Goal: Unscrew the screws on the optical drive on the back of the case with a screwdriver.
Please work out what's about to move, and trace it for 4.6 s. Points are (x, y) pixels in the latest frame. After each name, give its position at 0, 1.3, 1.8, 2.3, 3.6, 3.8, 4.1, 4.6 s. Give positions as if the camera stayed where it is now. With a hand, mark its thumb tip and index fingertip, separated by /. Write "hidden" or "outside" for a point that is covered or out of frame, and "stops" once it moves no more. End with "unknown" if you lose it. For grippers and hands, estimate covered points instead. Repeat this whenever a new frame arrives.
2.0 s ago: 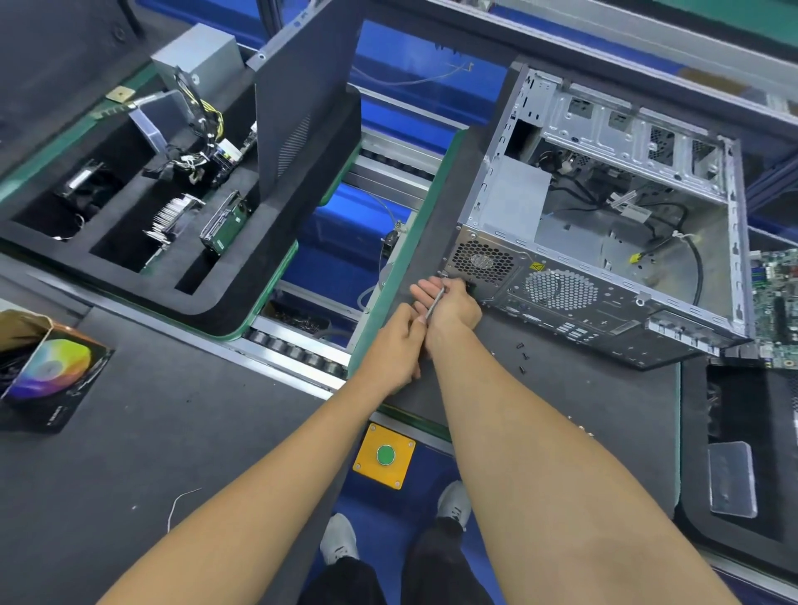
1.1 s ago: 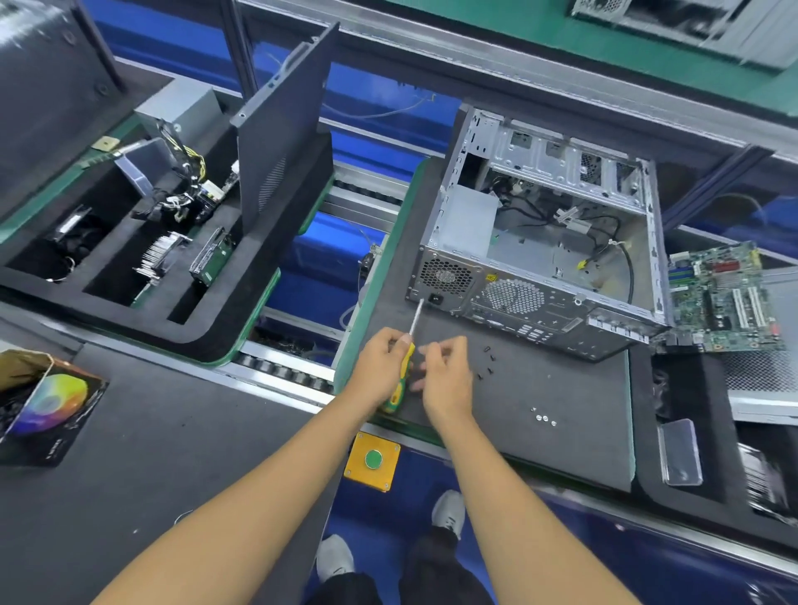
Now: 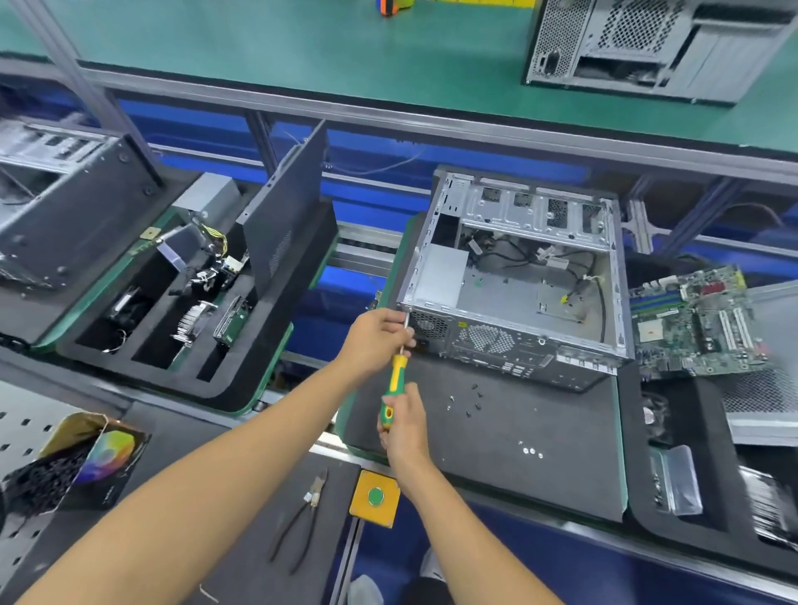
left hand: (409, 334)/(404, 321) (409, 326)/(408, 316) (405, 325)/(407, 319) (401, 322)/(406, 317) (410, 319)/(406, 316) (408, 319)/(407, 317) (418, 324)/(405, 328) (412, 316)/(411, 319)
right hand: (387, 402)/(396, 406) (385, 390)/(369, 395) (389, 392)/(386, 396) (386, 378)/(375, 385) (384, 377)/(374, 383) (381, 382)/(367, 388) (383, 379)/(377, 387) (380, 378)/(371, 382)

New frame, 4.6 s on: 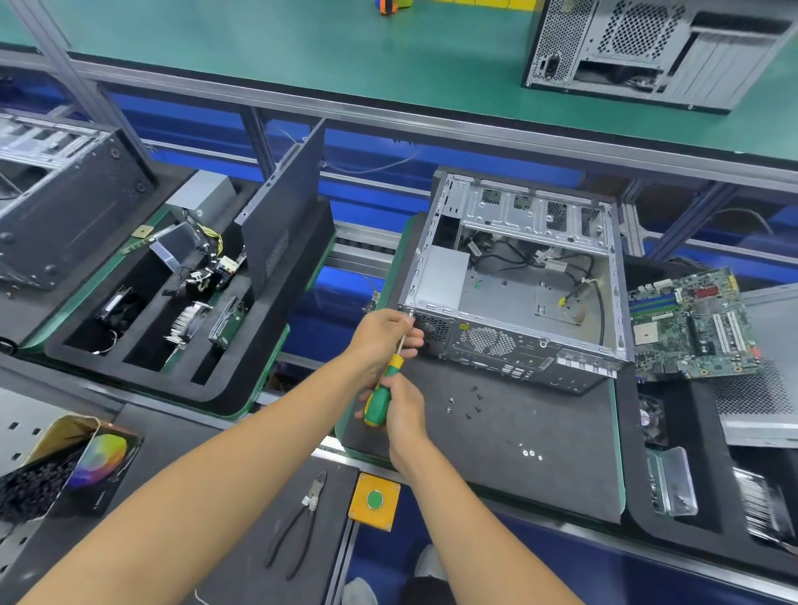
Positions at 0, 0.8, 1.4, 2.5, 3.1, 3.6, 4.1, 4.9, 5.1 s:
green and yellow screwdriver: (391, 369) (395, 372) (395, 373) (409, 412) (442, 403) (420, 383) (430, 370) (433, 374) (436, 384)
left hand: (413, 320)/(412, 323) (419, 334)/(404, 327) (419, 333)/(411, 326) (419, 334)/(422, 345) (437, 389)/(443, 383) (420, 362)/(429, 367) (431, 372)/(433, 370) (436, 381)/(425, 375) (428, 374)/(440, 375)
right hand: (381, 383)/(371, 386) (378, 380)/(382, 384) (393, 377)/(377, 380) (402, 423)/(393, 424) (432, 416)/(430, 411) (424, 388)/(439, 381) (456, 307)/(454, 281) (459, 330)/(448, 279) (458, 331)/(448, 280)

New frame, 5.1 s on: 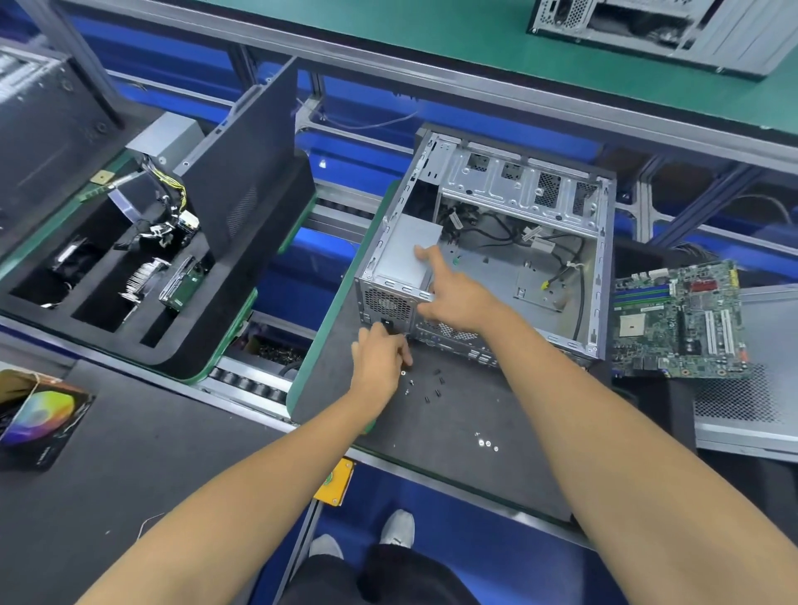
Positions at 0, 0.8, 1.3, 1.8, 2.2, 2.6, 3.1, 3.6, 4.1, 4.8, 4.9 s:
green and yellow screwdriver: (397, 364) (383, 382) (382, 380) (390, 379) (380, 378) (377, 376) (380, 377) (382, 373) (382, 376) (381, 373) (378, 371)
left hand: (389, 354)/(401, 355) (390, 387)/(371, 385) (385, 377)/(371, 391) (396, 374)/(386, 392) (389, 380)/(369, 388) (384, 367)/(382, 382) (391, 384)/(367, 380) (390, 368)/(381, 381) (378, 364)/(385, 387) (372, 359)/(379, 382) (387, 365)/(369, 372)

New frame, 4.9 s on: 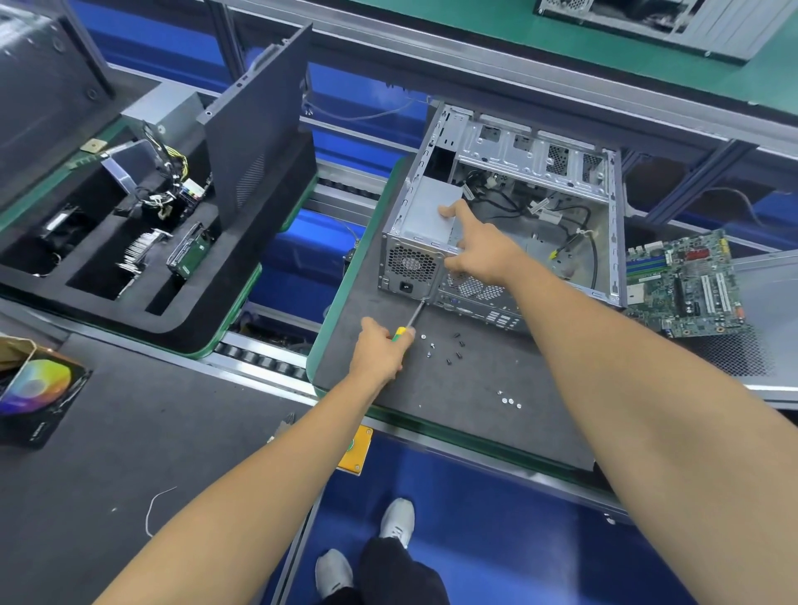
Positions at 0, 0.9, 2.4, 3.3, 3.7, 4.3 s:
green and yellow screwdriver: (399, 334) (406, 337) (393, 328) (381, 343) (360, 388) (364, 363)
left hand: (409, 328)/(389, 336) (409, 330)/(401, 348) (400, 320)/(386, 335) (385, 343)/(391, 324) (397, 352)/(412, 316) (390, 329)/(392, 296)

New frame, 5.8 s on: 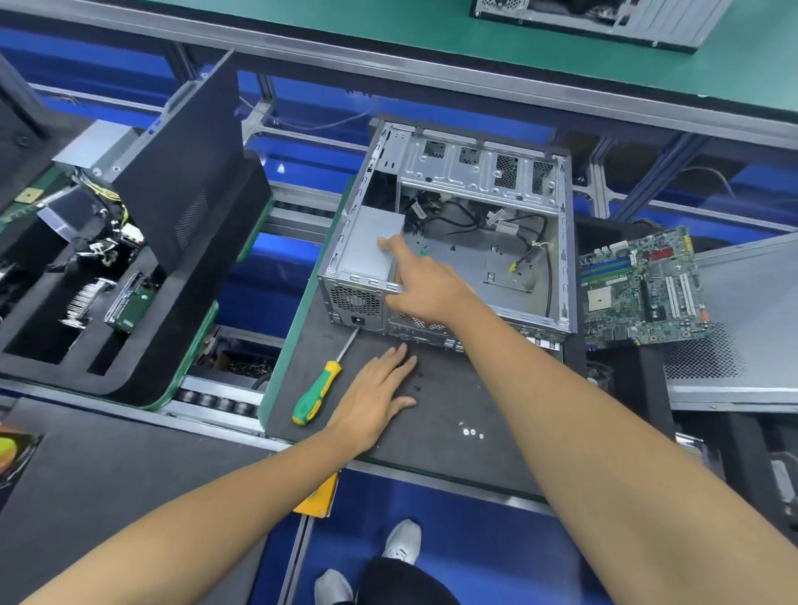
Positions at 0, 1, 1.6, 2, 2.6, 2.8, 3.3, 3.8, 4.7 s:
bunch of small black and silver screws: (415, 373) hidden hidden hidden (395, 354) (388, 351) hidden hidden (401, 393)
left hand: (413, 398)/(411, 356) (427, 374)/(417, 368) (421, 377)/(408, 375) (420, 380)/(401, 377) (401, 336)/(394, 350) (396, 337)/(390, 351) (383, 387)/(399, 370) (391, 388)/(386, 374) (407, 384)/(411, 390)
right hand: (393, 298)/(382, 243) (393, 297)/(384, 241) (392, 298)/(383, 243) (393, 300)/(384, 246) (391, 300)/(382, 244) (391, 301)/(383, 245) (392, 301)/(383, 246) (395, 294)/(383, 249) (443, 395)/(445, 386)

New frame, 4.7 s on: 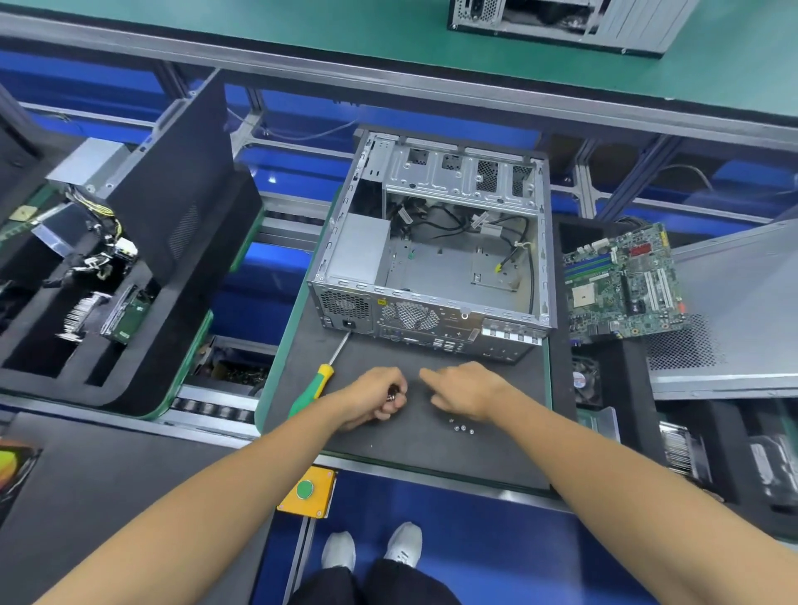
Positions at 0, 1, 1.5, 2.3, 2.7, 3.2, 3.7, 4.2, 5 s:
bunch of small black and silver screws: (393, 393) hidden hidden hidden hidden hidden hidden (586, 448) (586, 448)
bunch of small silver screws: (461, 428) (463, 425) hidden hidden hidden hidden hidden (587, 456) (587, 456)
left hand: (398, 384)/(402, 389) (442, 417)/(455, 385) (431, 424)/(445, 411) (557, 412)/(549, 413) (578, 419)/(597, 409) (593, 415)/(595, 410) (583, 429)/(584, 428) (606, 425)/(599, 417) (398, 230)/(384, 223)
right hand: (433, 394)/(435, 385) (457, 427)/(470, 418) (460, 426)/(467, 420) (608, 414)/(610, 420) (601, 427)/(600, 421) (638, 434)/(635, 446) (643, 440)/(633, 445) (630, 374)/(624, 374) (529, 261)/(529, 238)

